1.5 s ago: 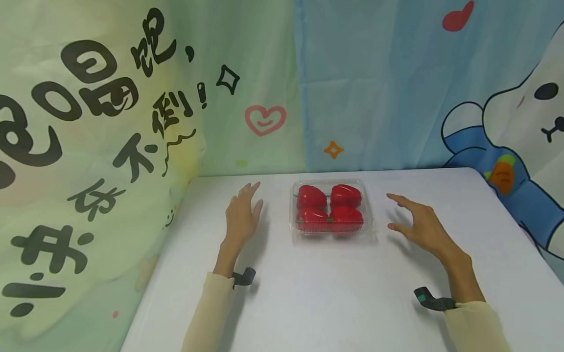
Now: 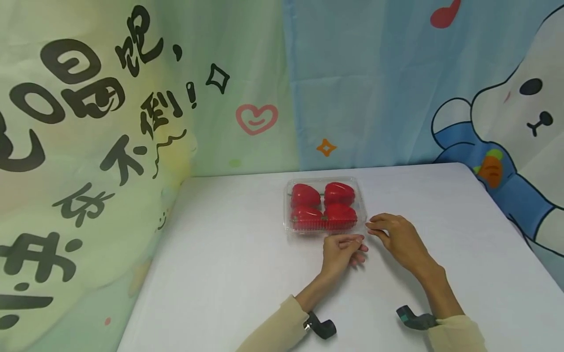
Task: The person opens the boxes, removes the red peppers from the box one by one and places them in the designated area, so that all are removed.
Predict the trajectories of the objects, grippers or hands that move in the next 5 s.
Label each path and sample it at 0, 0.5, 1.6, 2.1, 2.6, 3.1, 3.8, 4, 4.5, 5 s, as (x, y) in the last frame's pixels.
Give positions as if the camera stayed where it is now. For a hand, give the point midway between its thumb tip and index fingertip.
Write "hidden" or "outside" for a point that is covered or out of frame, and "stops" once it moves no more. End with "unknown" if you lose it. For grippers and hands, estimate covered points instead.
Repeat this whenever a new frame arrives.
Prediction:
left hand: (368, 237) (372, 232) (372, 230) stops

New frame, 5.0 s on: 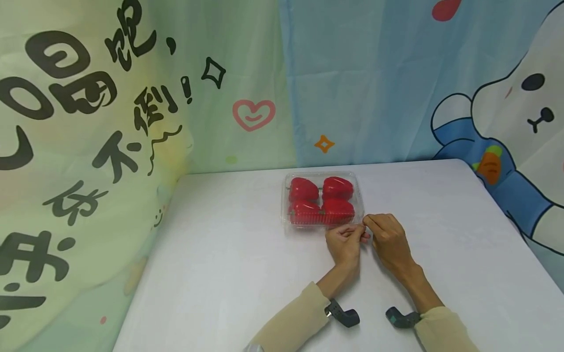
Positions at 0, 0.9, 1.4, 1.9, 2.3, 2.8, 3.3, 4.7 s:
left hand: (369, 224) (369, 224) (369, 222) (370, 226) (369, 224) (362, 224) (307, 237) (288, 226)
right hand: (375, 220) (376, 221) (375, 219) (377, 210) (374, 191) (376, 171) (375, 166) (368, 148)

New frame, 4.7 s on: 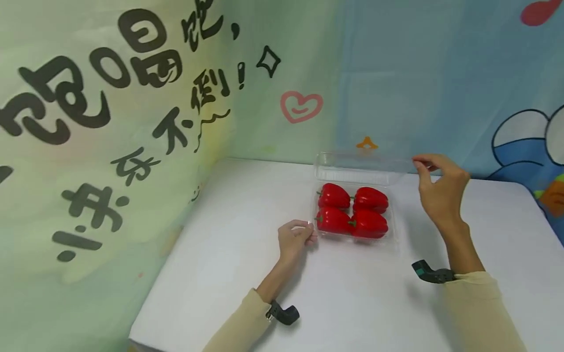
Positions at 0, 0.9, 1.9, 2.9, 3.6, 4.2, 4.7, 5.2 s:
clear plastic clamshell box: (355, 198) (357, 208) (357, 215) stops
red bell pepper: (369, 224) (369, 224) (369, 224) (369, 224) (369, 224) (369, 224) (372, 246) (371, 248)
left hand: (318, 224) (316, 243) stops
right hand: (418, 159) (399, 156) (390, 176) (388, 193) (383, 233) (380, 243) stops

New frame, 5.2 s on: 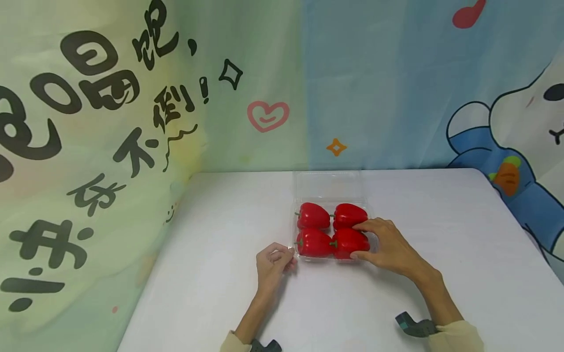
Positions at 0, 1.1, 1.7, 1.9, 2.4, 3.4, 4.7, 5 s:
red bell pepper: (351, 243) (352, 242) (356, 238) (358, 237) (375, 217) (402, 199) (397, 197) (396, 197)
right hand: (360, 240) (357, 237) (361, 233) (364, 231) (383, 213) (412, 194) (407, 194) (406, 193)

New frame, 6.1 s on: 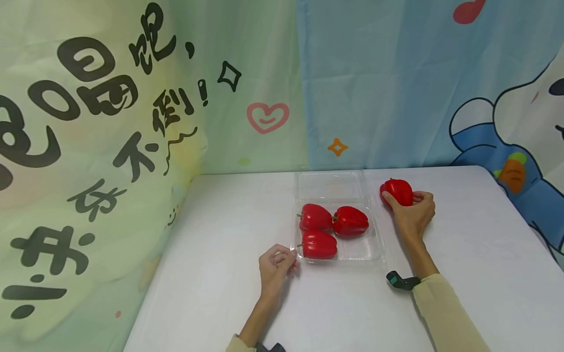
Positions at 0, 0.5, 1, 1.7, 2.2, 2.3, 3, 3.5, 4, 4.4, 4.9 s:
right hand: (406, 192) (406, 193) (409, 188) (365, 207) (357, 215) (356, 216) (356, 217) (355, 219) (357, 222) (358, 218) (359, 216)

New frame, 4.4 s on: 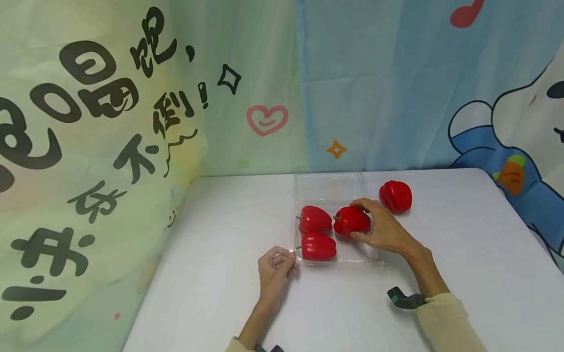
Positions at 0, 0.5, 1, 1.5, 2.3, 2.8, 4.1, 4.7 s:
red bell pepper: (352, 222) (354, 218) (357, 213) (366, 209) (387, 205) (403, 200) (435, 209) (432, 201)
right hand: (357, 220) (358, 217) (361, 212) (371, 207) (392, 201) (408, 198) (443, 204) (441, 197)

